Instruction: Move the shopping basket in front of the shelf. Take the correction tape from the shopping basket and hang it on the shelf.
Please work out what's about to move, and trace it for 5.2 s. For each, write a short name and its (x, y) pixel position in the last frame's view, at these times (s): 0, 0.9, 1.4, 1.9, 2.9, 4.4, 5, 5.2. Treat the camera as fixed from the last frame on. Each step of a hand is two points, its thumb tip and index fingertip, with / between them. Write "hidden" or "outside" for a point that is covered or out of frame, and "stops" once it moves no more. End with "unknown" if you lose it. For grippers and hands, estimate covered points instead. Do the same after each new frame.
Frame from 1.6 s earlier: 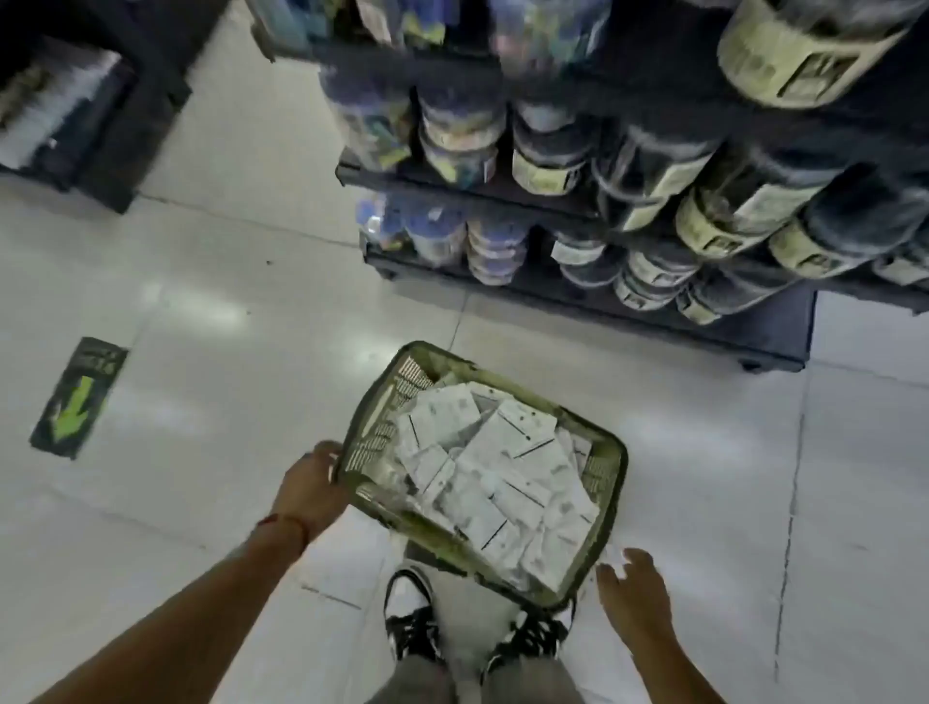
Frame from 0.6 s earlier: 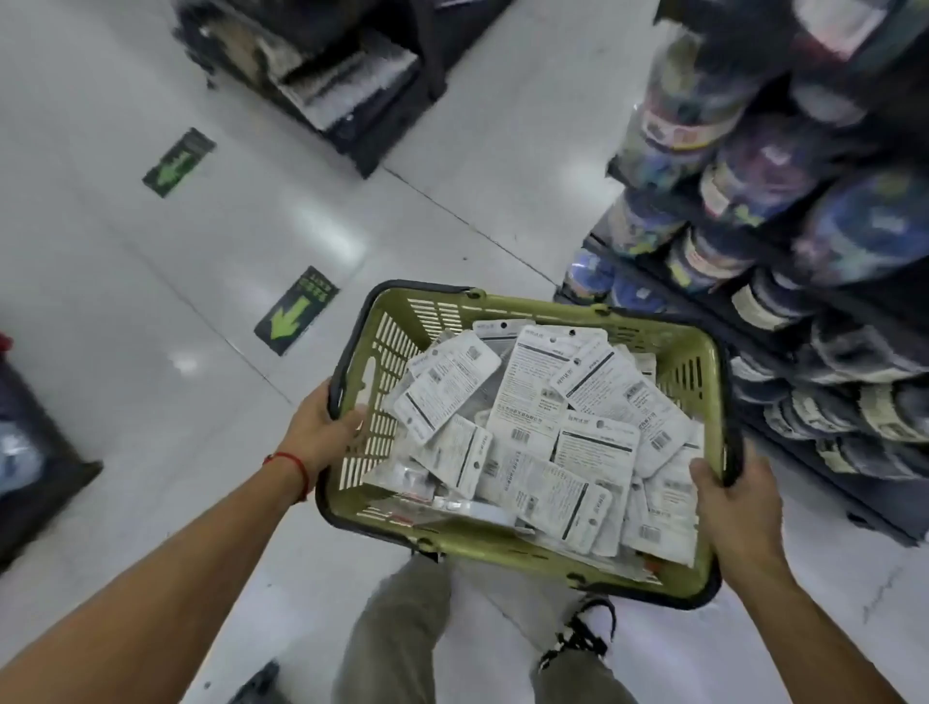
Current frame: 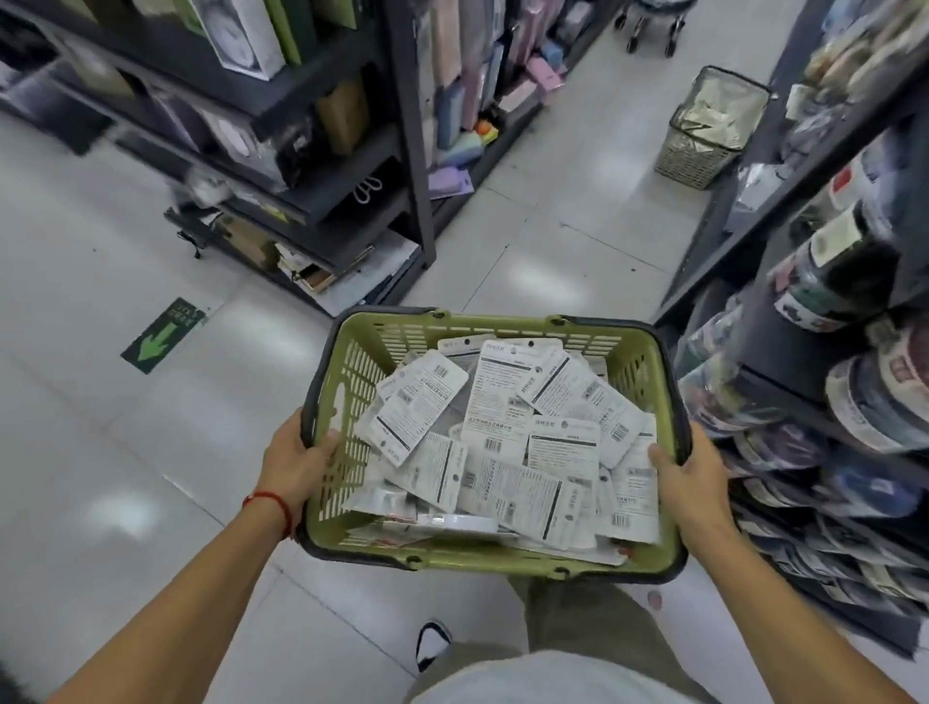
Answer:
green shopping basket: (493, 443) (628, 6) outside outside outside (760, 5) outside outside
left hand: (335, 428)/(334, 414) (528, 19)/(528, 16) outside outside outside outside stops
right hand: (651, 446)/(656, 422) (731, 76)/(741, 66) outside outside outside (730, 43)/(729, 48) (743, 32)/(738, 41) (740, 36)/(744, 44)

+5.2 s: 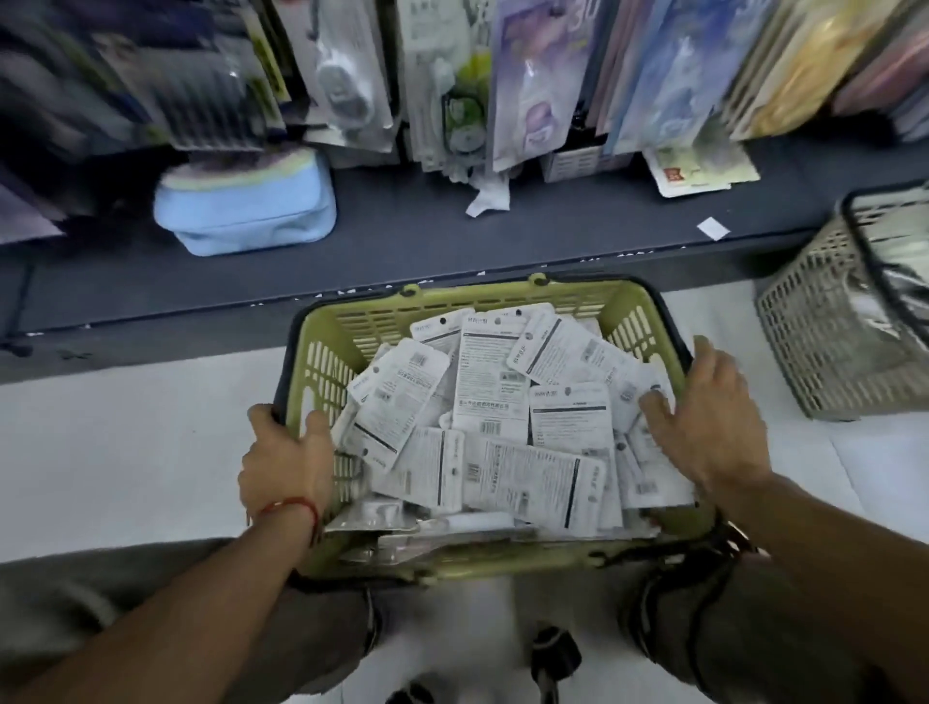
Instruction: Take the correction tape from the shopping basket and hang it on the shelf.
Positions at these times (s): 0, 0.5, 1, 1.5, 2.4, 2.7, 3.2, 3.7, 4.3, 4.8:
green shopping basket: (491, 431) (491, 457) stops
white correction tape pack with red label: (576, 366) (567, 367) (594, 293) (468, 356) (379, 337) (354, 340) outside outside outside outside
white correction tape pack with red label: hidden hidden (590, 437) (589, 428) (411, 337) (392, 344) outside outside outside outside
white correction tape pack with red label: (492, 377) (492, 377) (492, 377) (492, 377) (492, 377) (505, 362) outside hidden hidden hidden
left hand: (311, 412)/(282, 428) (428, 380)/(404, 321) (475, 363)/(461, 331) (473, 360)/(466, 325) (439, 357)/(404, 293) (422, 361)/(377, 296) outside outside outside outside
right hand: (649, 392)/(694, 356) (533, 373)/(559, 328) (616, 285)/(608, 293) (610, 401)/(628, 403) (506, 349)/(539, 359) (513, 358)/(526, 358) outside outside outside outside

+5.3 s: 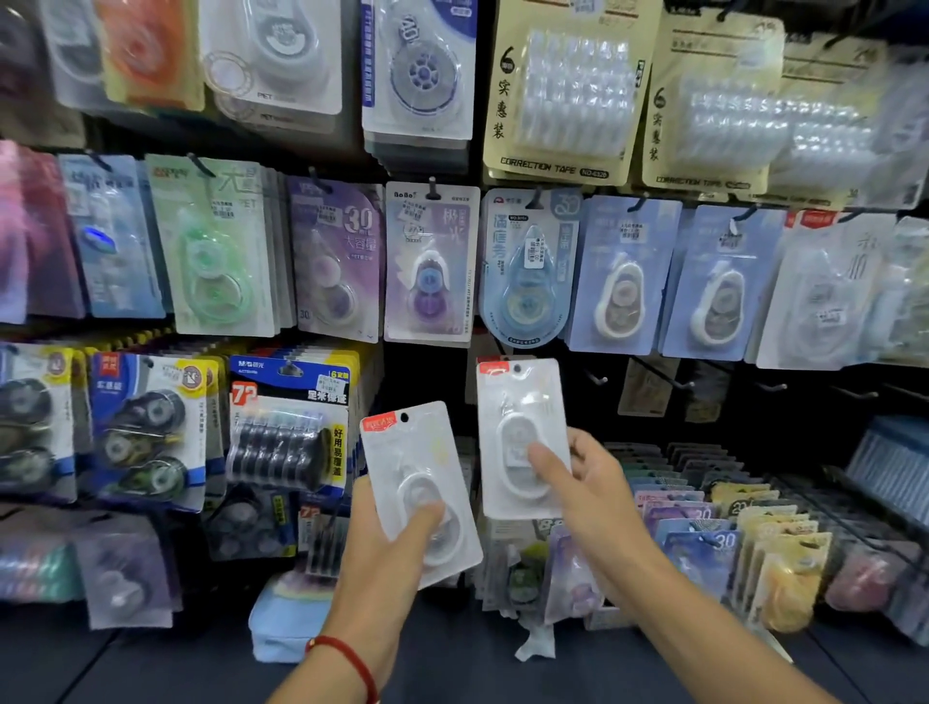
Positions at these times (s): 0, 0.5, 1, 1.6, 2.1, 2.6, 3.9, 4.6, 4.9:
white correction tape pack with red label: (421, 494) (424, 479) (499, 454) (512, 432) (495, 396) stops
white correction tape pack with red label: (523, 438) (517, 438) (528, 379) hidden hidden hidden hidden hidden hidden
left hand: (442, 494)/(419, 463) (440, 513)/(404, 460) (473, 539)/(454, 457) (484, 538)/(486, 461) (367, 537)/(372, 458) outside outside outside outside
right hand: (532, 443)/(531, 434) (531, 449)/(552, 427) (506, 466)/(511, 447) (524, 440)/(520, 424) (517, 423)/(541, 416) outside outside outside outside

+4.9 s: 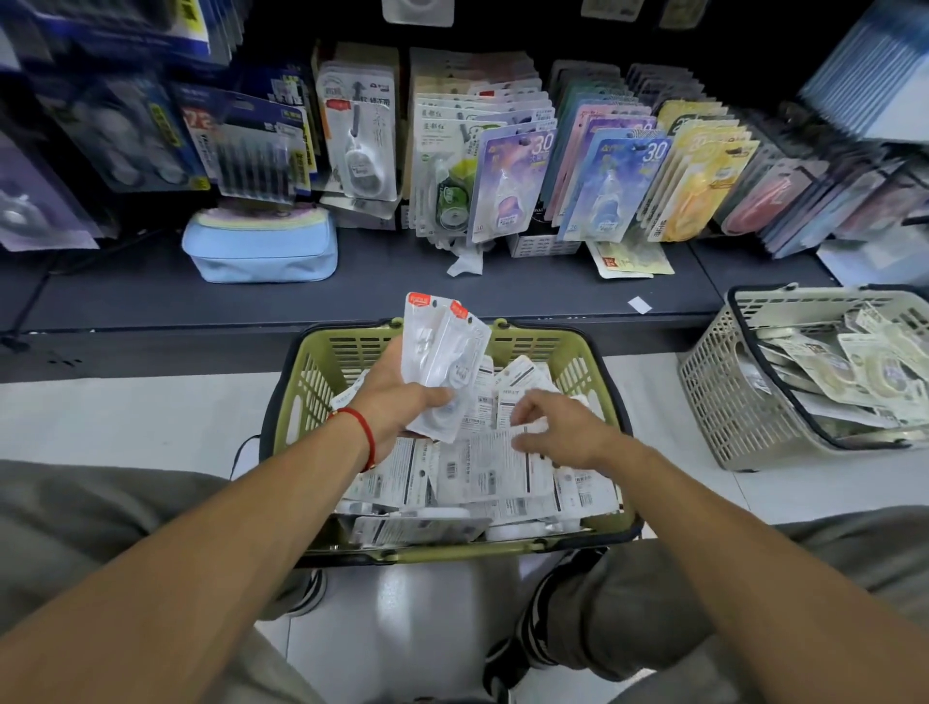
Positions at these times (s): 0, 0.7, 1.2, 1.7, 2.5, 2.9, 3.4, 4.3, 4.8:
white correction tape pack with red label: (422, 356) (414, 299) (325, 48) outside outside outside outside outside outside
white correction tape pack with red label: (454, 372) (452, 305) (377, 49) outside outside outside outside outside outside
white correction tape pack with red label: hidden (504, 327) (439, 58) outside outside outside hidden hidden hidden
left hand: (453, 400)/(440, 339) (463, 341)/(452, 287) (411, 93)/(391, 27) outside outside (335, 14)/outside (329, 13)/outside (410, 22)/outside outside
right hand: (512, 439)/(514, 422) (536, 277)/(542, 301) (452, 101)/(457, 110) outside (378, 4)/(387, 5) outside outside outside outside

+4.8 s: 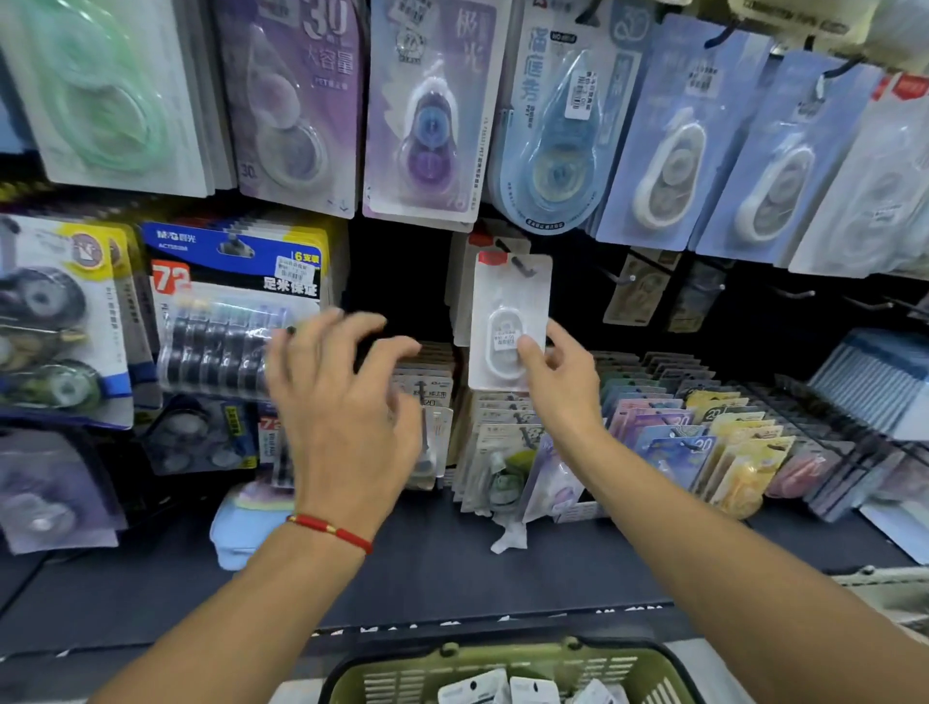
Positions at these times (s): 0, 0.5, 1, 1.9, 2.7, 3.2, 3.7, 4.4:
white correction tape pack with red label: (508, 321) (480, 291) stops
white correction tape pack with red label: hidden hidden hidden outside outside outside (486, 661) (495, 673)
white correction tape pack with red label: hidden hidden hidden hidden hidden outside outside (534, 702)
left hand: (388, 392)/(406, 349) (322, 456)/(339, 384) outside/(561, 677) outside (534, 700)/(552, 677) outside/(581, 690) outside/(502, 666) outside/(526, 650)
right hand: (524, 335)/(528, 315) (508, 326)/(522, 319) outside (641, 694)/outside outside (630, 685)/(635, 697) outside outside/(593, 678)

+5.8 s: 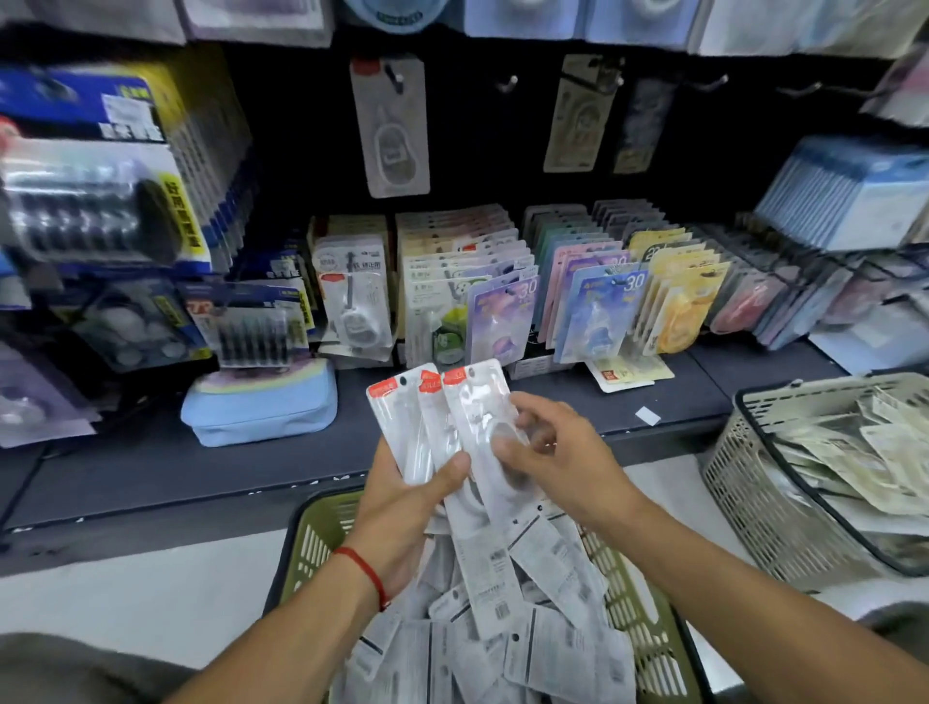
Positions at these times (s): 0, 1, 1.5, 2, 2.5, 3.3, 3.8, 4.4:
white correction tape pack with red label: (402, 424) (198, 190) (219, 189) (249, 197) (222, 193) (213, 194) (286, 217) (299, 235)
white correction tape pack with red label: (436, 431) (245, 169) (260, 180) (283, 189) (296, 220) (295, 211) (371, 214) (420, 175)
white correction tape pack with red label: (453, 443) (275, 209) (298, 214) (331, 217) (423, 166) (410, 159) (358, 88) (358, 88)
white correction tape pack with red label: (492, 435) (364, 133) (378, 130) (255, 51) (255, 51) (255, 51) hidden hidden
left hand: (471, 463)/(440, 413) (314, 225)/(234, 166) (335, 230)/(265, 185) (342, 216)/(306, 192) (326, 244)/(259, 189) (324, 234)/(253, 194) (339, 212)/(327, 205) (315, 261)/(293, 221)
right hand: (494, 438)/(501, 401) (421, 157)/(426, 154) (410, 158)/(437, 148) (375, 236)/(384, 217) (443, 179)/(457, 162) (430, 170)/(444, 157) (394, 221)/(396, 230) (444, 171)/(444, 175)

